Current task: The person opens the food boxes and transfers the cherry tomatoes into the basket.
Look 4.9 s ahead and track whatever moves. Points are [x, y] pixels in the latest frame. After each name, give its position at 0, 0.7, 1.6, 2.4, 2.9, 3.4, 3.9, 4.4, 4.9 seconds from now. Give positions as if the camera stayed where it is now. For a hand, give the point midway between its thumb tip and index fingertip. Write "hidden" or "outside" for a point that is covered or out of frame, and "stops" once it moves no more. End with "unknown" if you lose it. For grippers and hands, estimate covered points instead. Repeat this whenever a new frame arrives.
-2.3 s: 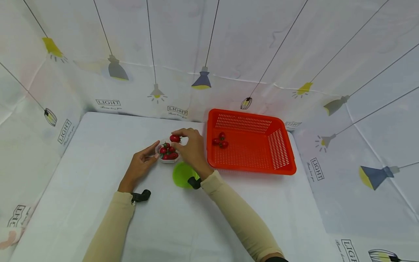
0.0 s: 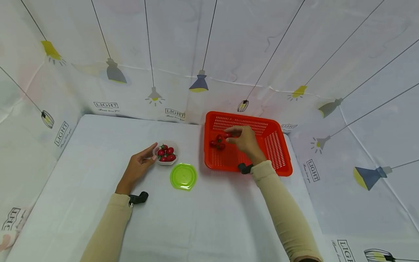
right hand: [230, 136] [232, 139] [233, 143] [233, 142] [230, 130] [211, 132] [187, 143] [177, 153] [175, 156]

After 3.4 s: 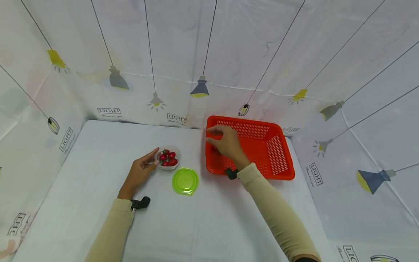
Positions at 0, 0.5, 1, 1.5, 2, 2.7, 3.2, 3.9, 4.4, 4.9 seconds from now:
red cherry tomato: hidden hidden hidden hidden [171, 159] [171, 159] [170, 155] [182, 149] [197, 145] [213, 143]
right hand: [212, 135] [188, 147] [178, 157] [176, 160] [175, 164] [175, 164] [176, 156] [187, 151] [203, 146] [216, 144]

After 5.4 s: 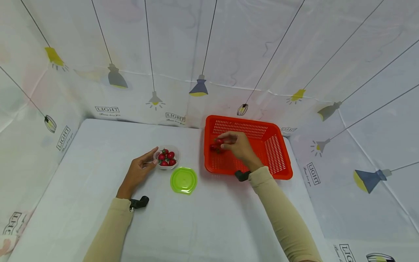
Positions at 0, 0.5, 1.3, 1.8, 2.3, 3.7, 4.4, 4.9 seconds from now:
red cherry tomato: [219, 142] [226, 139] [226, 146] [228, 148] [229, 149] hidden [228, 152] [228, 152]
right hand: [224, 142] [232, 139] [232, 145] [234, 148] [234, 148] [202, 142] [186, 148] [177, 153]

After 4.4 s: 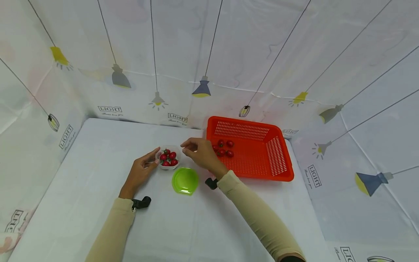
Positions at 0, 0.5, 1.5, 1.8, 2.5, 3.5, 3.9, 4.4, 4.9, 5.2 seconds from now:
small red cherry tomato with green stem: hidden hidden hidden hidden hidden [167, 154] [166, 155] [166, 155] [164, 152] [165, 146]
right hand: [188, 149] [180, 153] [177, 158] [177, 157] [172, 154] [168, 154] [167, 156] [167, 155] [169, 151] [170, 146]

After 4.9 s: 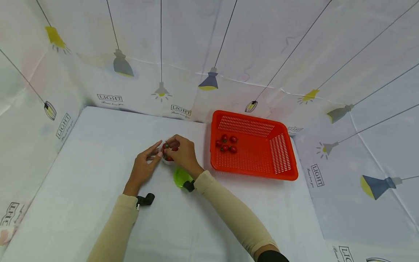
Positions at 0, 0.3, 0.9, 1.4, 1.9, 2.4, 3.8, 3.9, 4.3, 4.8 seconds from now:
small red cherry tomato with green stem: [166, 146] [168, 141] [178, 132] [207, 127] [227, 129] [238, 129] [245, 137] [244, 137] [245, 138] [244, 142]
right hand: [171, 146] [174, 141] [184, 131] [211, 127] [229, 128] [240, 128] [248, 137] [248, 137] [249, 137] [248, 141]

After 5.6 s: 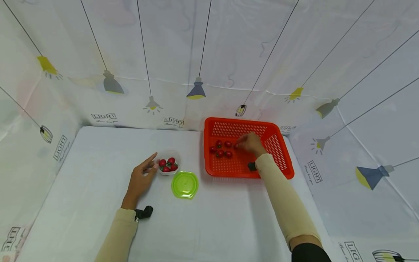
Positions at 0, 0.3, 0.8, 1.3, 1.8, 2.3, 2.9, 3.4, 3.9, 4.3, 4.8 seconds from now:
right hand: [242, 143] [240, 135] [224, 130] [209, 138] [197, 147] [185, 155] [178, 159] [171, 161] [168, 161] stops

